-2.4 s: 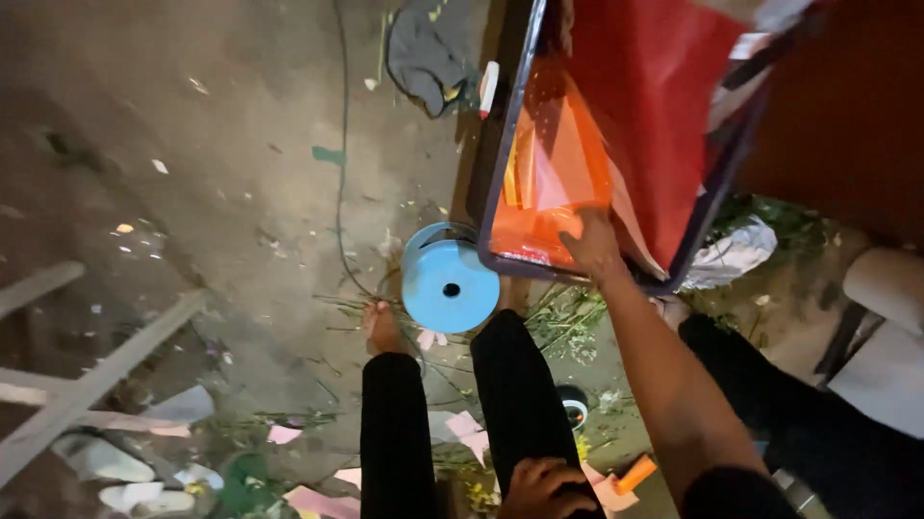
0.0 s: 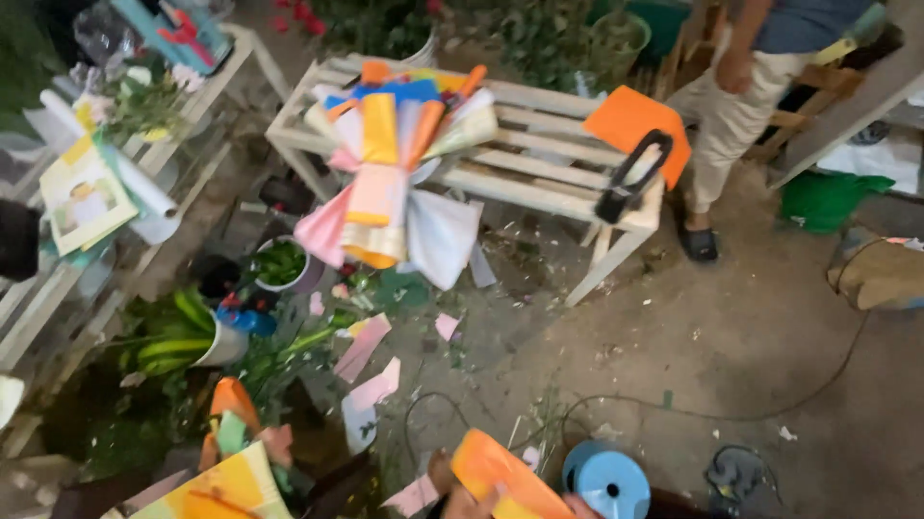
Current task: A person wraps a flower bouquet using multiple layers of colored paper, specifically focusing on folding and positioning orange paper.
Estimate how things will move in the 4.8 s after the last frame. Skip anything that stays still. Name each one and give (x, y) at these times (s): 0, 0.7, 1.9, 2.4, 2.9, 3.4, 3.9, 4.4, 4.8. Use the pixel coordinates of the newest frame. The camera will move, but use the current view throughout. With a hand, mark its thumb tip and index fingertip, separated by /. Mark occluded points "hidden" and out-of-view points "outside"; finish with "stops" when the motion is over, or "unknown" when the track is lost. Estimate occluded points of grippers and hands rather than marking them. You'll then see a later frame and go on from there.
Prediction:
narrow folded yellow-orange paper: (508, 479) (463, 402) (330, 354) (223, 387) (255, 362) (273, 445) (244, 495) (123, 509) (123, 509)
wide orange and yellow wrapping sheet: (202, 502) (202, 502) (202, 502) (202, 502) (202, 502) (202, 502) outside (175, 462) (189, 436)
left hand: (488, 481)/(491, 480) (434, 396)/(439, 424) (321, 385)/(327, 375) (222, 414)/(244, 425) (265, 493)/(272, 486) outside outside outside (163, 486)/(160, 477)
right hand: (529, 504)/(533, 477) (515, 393)/(516, 397) (371, 317)/(366, 316) (292, 326)/(299, 324) (314, 325)/(317, 323) (323, 392)/(330, 393) (271, 456)/(270, 454) (206, 430)/(211, 430) (216, 452)/(211, 412)

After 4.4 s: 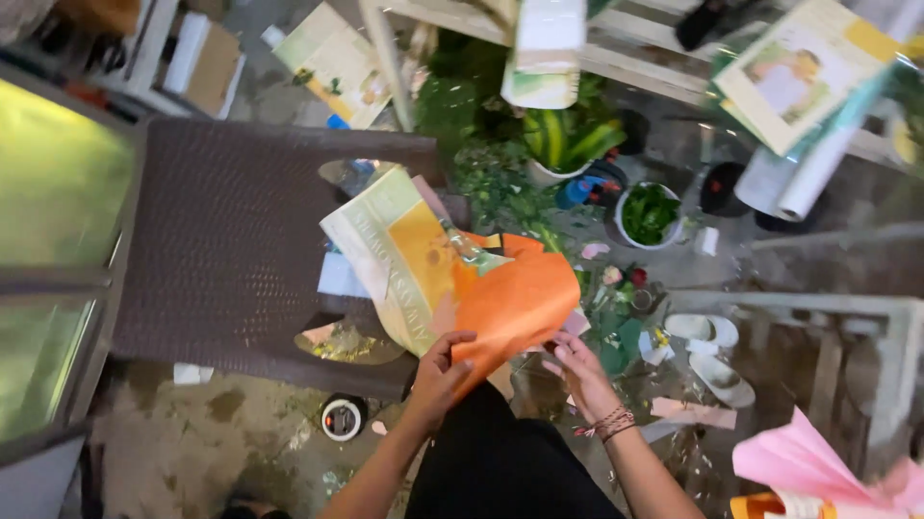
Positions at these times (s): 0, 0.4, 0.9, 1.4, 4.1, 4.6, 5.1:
wide orange and yellow wrapping sheet: (517, 310) (546, 331) (536, 285) (638, 287) outside outside outside
left hand: (468, 364)/(475, 340) (503, 330)/(506, 310) (534, 243)/(536, 229) (646, 287)/(658, 273) unknown
right hand: (556, 352)/(548, 335) (548, 401)/(574, 348) (597, 418)/(594, 396) (650, 435)/(632, 406) outside outside outside

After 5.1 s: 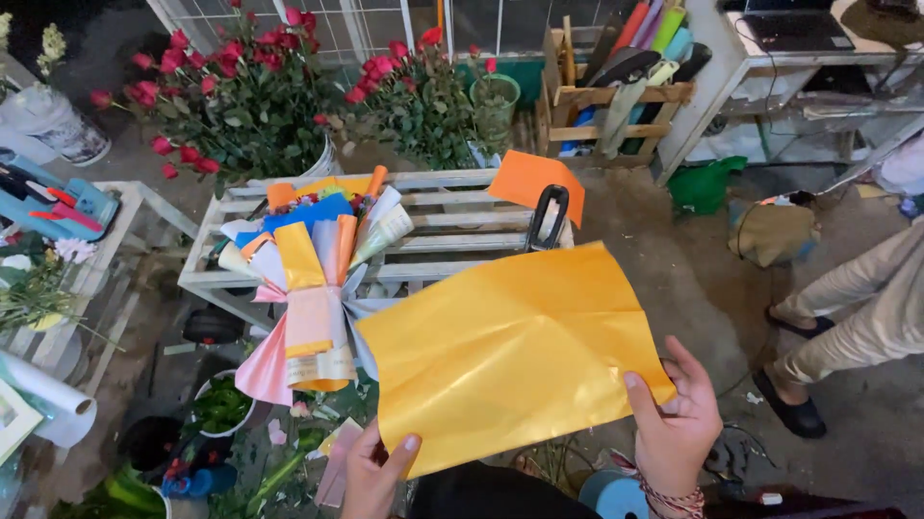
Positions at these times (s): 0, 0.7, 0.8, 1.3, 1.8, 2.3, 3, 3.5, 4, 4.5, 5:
wide orange and yellow wrapping sheet: (513, 358) (537, 369) (546, 358) (522, 400) (535, 407) (519, 435) (459, 438) (484, 416) (423, 333) (411, 312) (279, 333)
left hand: (414, 434)/(412, 405) (476, 331)/(429, 282) (487, 308)/(491, 293) (467, 316)/(485, 315) (492, 347)/(475, 267) (496, 400)/(499, 375) (470, 441)/(448, 390) (392, 430)/(395, 427) (351, 364)/(316, 320) (330, 269)/(349, 268) (210, 261)/(207, 256)
right hand: (632, 375)/(671, 344) (614, 365)/(628, 344) (621, 365)/(635, 345) (642, 392)/(628, 393) (687, 463)/(642, 427) (544, 427)/(551, 430) (523, 411)/(518, 411) (551, 398)/(553, 401) (511, 334)/(514, 338) (486, 296)/(488, 298) (390, 283)/(395, 281)

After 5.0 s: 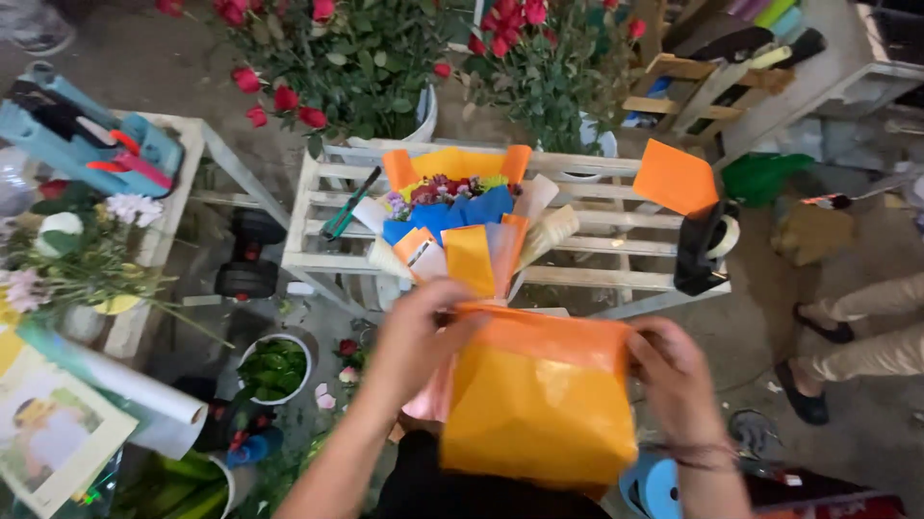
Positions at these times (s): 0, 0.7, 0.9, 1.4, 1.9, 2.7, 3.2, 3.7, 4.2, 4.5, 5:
wide orange and yellow wrapping sheet: (539, 396) (268, 428) (279, 438) (351, 403) (249, 317) (203, 253) (156, 323) (229, 268) (334, 251) (370, 231) (371, 224)
bouquet wrapped in colored paper: (462, 245) (478, 284) (483, 284) (618, 259) (607, 231) stops
black scissors: hidden hidden hidden (400, 225) (400, 225) (387, 174) (289, 152) (316, 176) stops
green utility knife: (348, 208) (348, 208) (348, 208) (348, 208) (348, 208) (348, 208) (348, 208) (344, 194) (456, 216) (468, 246) (462, 238)
left hand: (478, 315)/(468, 306) (201, 446)/(163, 432) (227, 441)/(192, 422) (313, 395)/(292, 356) (276, 243)/(286, 201) (200, 232)/(206, 201) (226, 270)/(236, 251) (221, 264)/(230, 233) (382, 200)/(395, 180) (427, 200)/(442, 191) (428, 230)/(429, 207)
right hand: (635, 333)/(631, 327) (444, 303)/(531, 269) (451, 309)/(533, 269) (579, 291)/(668, 276) (505, 263)/(518, 245) (385, 184)/(401, 169) (273, 162)/(298, 162) (324, 187)/(367, 183) (442, 212)/(443, 215) (443, 248)/(454, 256) (434, 252)/(454, 253)

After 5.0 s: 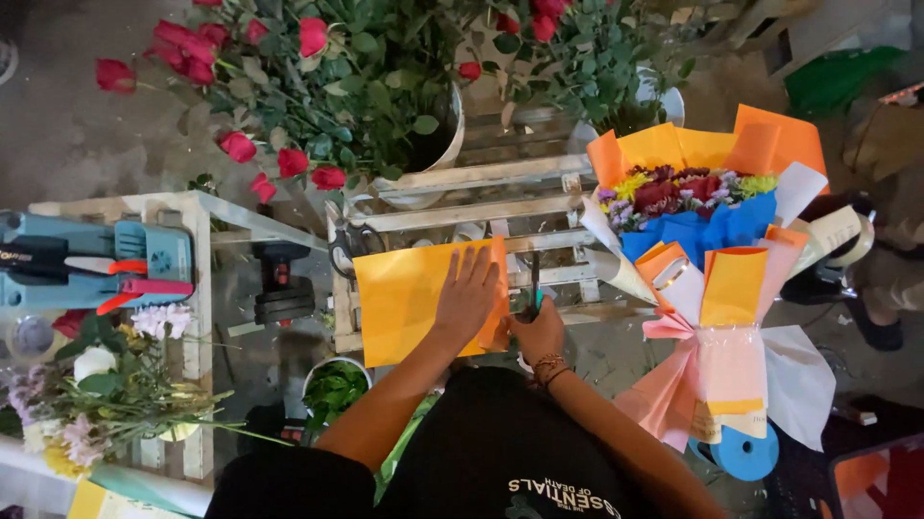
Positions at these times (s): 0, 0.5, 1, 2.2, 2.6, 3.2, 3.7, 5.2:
wide orange and yellow wrapping sheet: (430, 301) (437, 311) (445, 312) (452, 332) (452, 331) (446, 323) (448, 320) (438, 302)
green utility knife: (534, 293) (540, 295) (560, 315) (561, 324) (560, 326) (561, 325) (562, 382) (557, 358)
left hand: (495, 295)/(493, 269) (508, 315)/(496, 270) (519, 321)/(497, 269) (532, 336)/(519, 289) (533, 335)/(504, 277) (530, 342)/(512, 284) (532, 339)/(520, 294) (529, 342)/(511, 279)
right hand: (507, 318)/(528, 314) (514, 319)/(534, 315) (526, 335)/(547, 331) (546, 346)/(561, 339) (550, 352)/(567, 334) (541, 345)/(557, 342) (568, 399)/(576, 381) (556, 372)/(564, 358)

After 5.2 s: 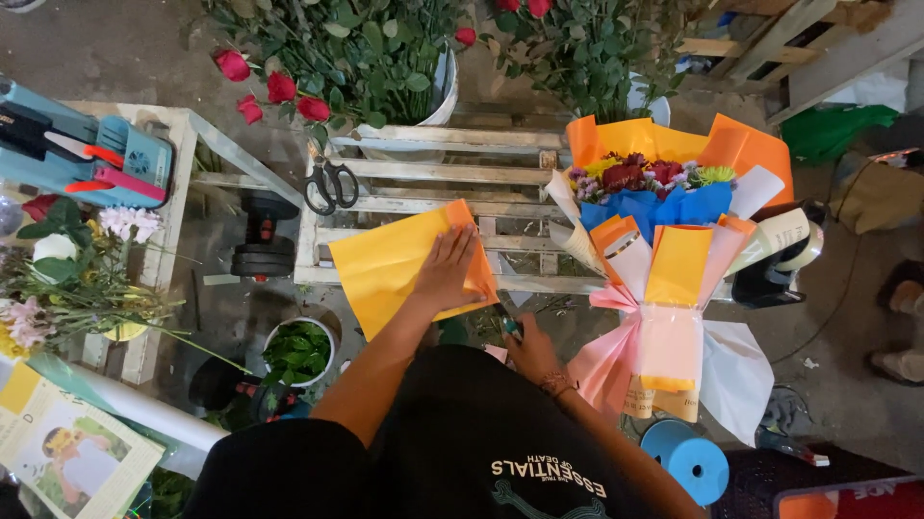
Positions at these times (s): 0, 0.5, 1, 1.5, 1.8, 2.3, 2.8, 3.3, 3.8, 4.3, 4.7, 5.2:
green utility knife: (510, 324) (502, 308) (504, 309) (500, 311) (504, 314) (497, 310) (497, 306) stops
left hand: (484, 300)/(475, 236) (477, 286)/(464, 213) (478, 283)/(464, 210) (482, 284)/(463, 209) (482, 286)/(465, 209) (481, 289)/(466, 208) (481, 289)/(466, 208) (488, 288)/(467, 208) (489, 286)/(465, 210) stops
right hand: (506, 336)/(516, 325) (502, 321)/(510, 309) (505, 325)/(512, 313) (502, 328)/(509, 315) (505, 328)/(512, 312) (494, 325)/(507, 310) (500, 324)/(506, 302) (495, 330)/(491, 280) stops

